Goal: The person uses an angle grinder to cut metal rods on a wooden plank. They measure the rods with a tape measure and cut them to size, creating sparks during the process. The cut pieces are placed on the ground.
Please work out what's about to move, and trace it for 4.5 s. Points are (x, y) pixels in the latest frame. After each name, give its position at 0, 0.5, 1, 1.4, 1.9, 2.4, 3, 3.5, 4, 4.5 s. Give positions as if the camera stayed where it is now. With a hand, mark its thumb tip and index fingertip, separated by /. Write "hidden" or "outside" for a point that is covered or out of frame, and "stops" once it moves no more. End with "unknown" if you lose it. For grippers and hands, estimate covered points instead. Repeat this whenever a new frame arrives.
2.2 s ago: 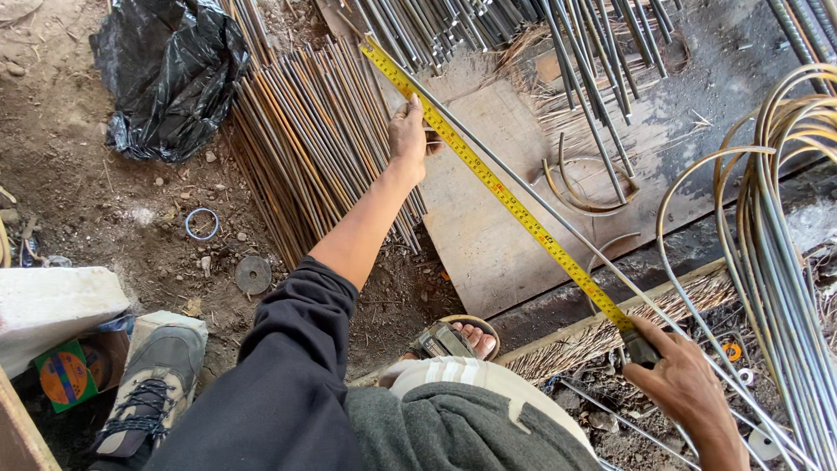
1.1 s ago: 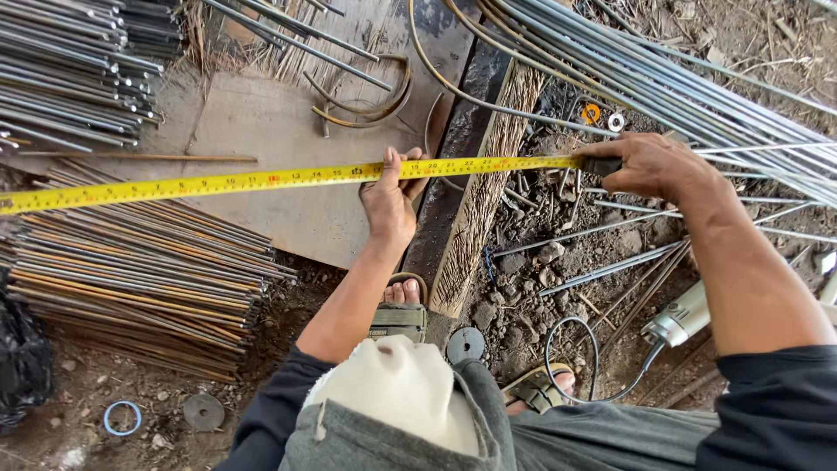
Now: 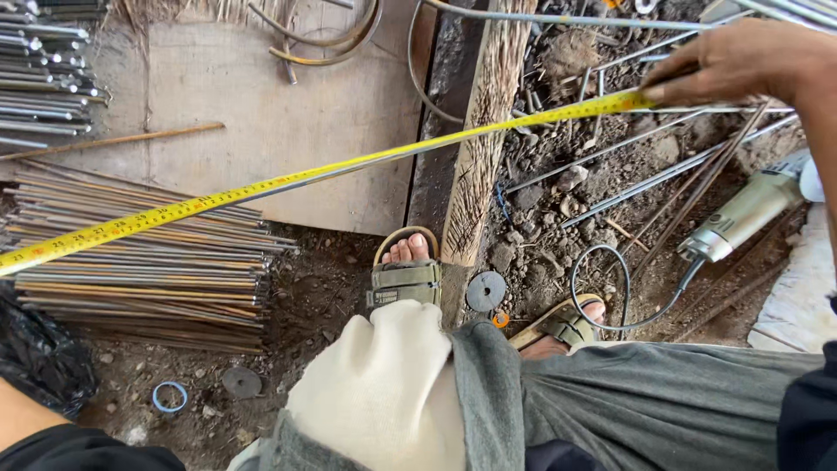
yellow tape measure: (643, 98) (605, 75) (614, 84) (610, 77) (627, 86) (612, 92) (603, 82) (604, 79) (631, 62) (668, 55)
long thin metal rod: (392, 158) (414, 135) (442, 122) (456, 110) (459, 117) (473, 125) (460, 117) (468, 108) (492, 80) (508, 79)
right hand: (645, 97)/(641, 87) (609, 83)/(603, 79) (616, 90)/(604, 93) (610, 89)/(604, 83) (625, 89)/(613, 70) (613, 95)/(616, 87) (604, 86)/(630, 95) (604, 83)/(612, 79) (628, 67)/(624, 58) (668, 56)/(659, 46)

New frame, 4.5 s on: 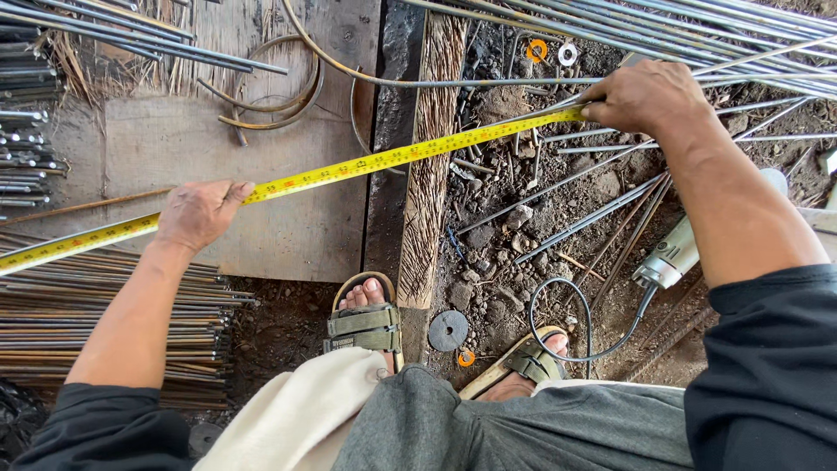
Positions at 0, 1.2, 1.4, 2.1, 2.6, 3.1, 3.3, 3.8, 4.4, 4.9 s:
yellow tape measure: (583, 113) (572, 95) (574, 92) (538, 104) (538, 104) (540, 99) (537, 96) (539, 129) (494, 280) (494, 280)
long thin metal rod: (445, 137) (438, 125) (437, 122) (425, 128) (410, 135) (491, 86) (481, 95) (492, 106) outside outside
pale green angle grinder: (683, 246) (683, 246) (683, 246) (683, 246) (683, 246) (683, 246) (683, 246) (683, 246) (683, 246) (760, 209)
left hand: (249, 190)/(235, 201) (152, 193)/(147, 197) (142, 197)/(139, 200) (111, 205)/(107, 211) (192, 147)/(171, 137) (500, 60)/(502, 88) (503, 87)/(507, 98) (520, 96)/(517, 105) outside outside
right hand: (584, 112)/(578, 102) (573, 99)/(572, 85) (571, 98)/(570, 82) (534, 107)/(541, 90) (542, 94)/(572, 104) (553, 88)/(566, 107) (554, 84)/(568, 106) (543, 122)/(557, 126) (593, 197)/(628, 175) (664, 230)/(727, 253)

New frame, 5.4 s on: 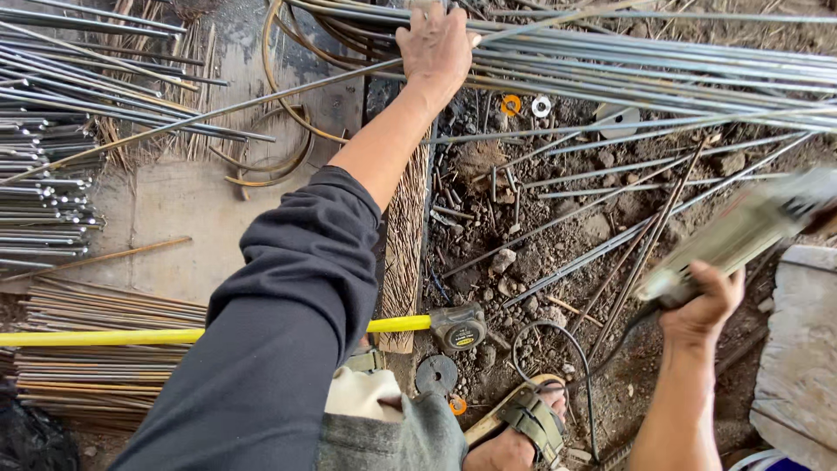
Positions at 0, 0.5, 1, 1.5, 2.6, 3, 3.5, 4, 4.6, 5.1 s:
long thin metal rod: (366, 69) (360, 74) (347, 76) (332, 81) (326, 62) (328, 62) (328, 61) (304, 71) (289, 78) (282, 77)
pale green angle grinder: (739, 233) (631, 134) (602, 108) (489, 81) (466, 47) (475, 44) (476, 47) (478, 41) stops
left hand: (478, 40)/(456, 42) (474, 38)/(456, 46) (528, 218)/(527, 250) (358, 81)/(358, 77) (336, 63)/(346, 63) stops
right hand: (691, 270)/(718, 234) (576, 202)/(600, 151) (527, 153)/(601, 126) (461, 157)/(503, 98) (447, 110)/(474, 61) (451, 108)/(476, 60) (457, 113)/(480, 64) (460, 107)/(480, 64) (462, 106)/(482, 64) (463, 100)/(474, 68)

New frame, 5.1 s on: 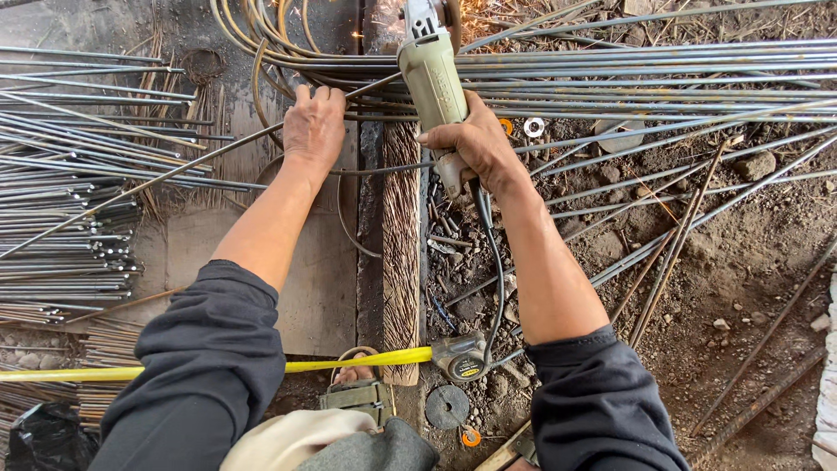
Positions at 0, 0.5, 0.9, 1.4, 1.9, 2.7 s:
long thin metal rod: (272, 128) (269, 131) (270, 131) (265, 136) (262, 135) (253, 135)
pale green angle grinder: (433, 82) (431, 85) (431, 84) (430, 82) (432, 83) (588, 168)
left hand: (323, 110)/(332, 109) (323, 110)/(333, 108) (324, 113)/(334, 109) (324, 112)/(334, 108) (324, 111)/(335, 105) (509, 282)/(484, 304)
right hand: (427, 141)/(444, 103) (425, 141)/(443, 105) (425, 143)/(442, 107) (424, 140)/(439, 107) (423, 136)/(439, 99) (510, 190)/(592, 188)

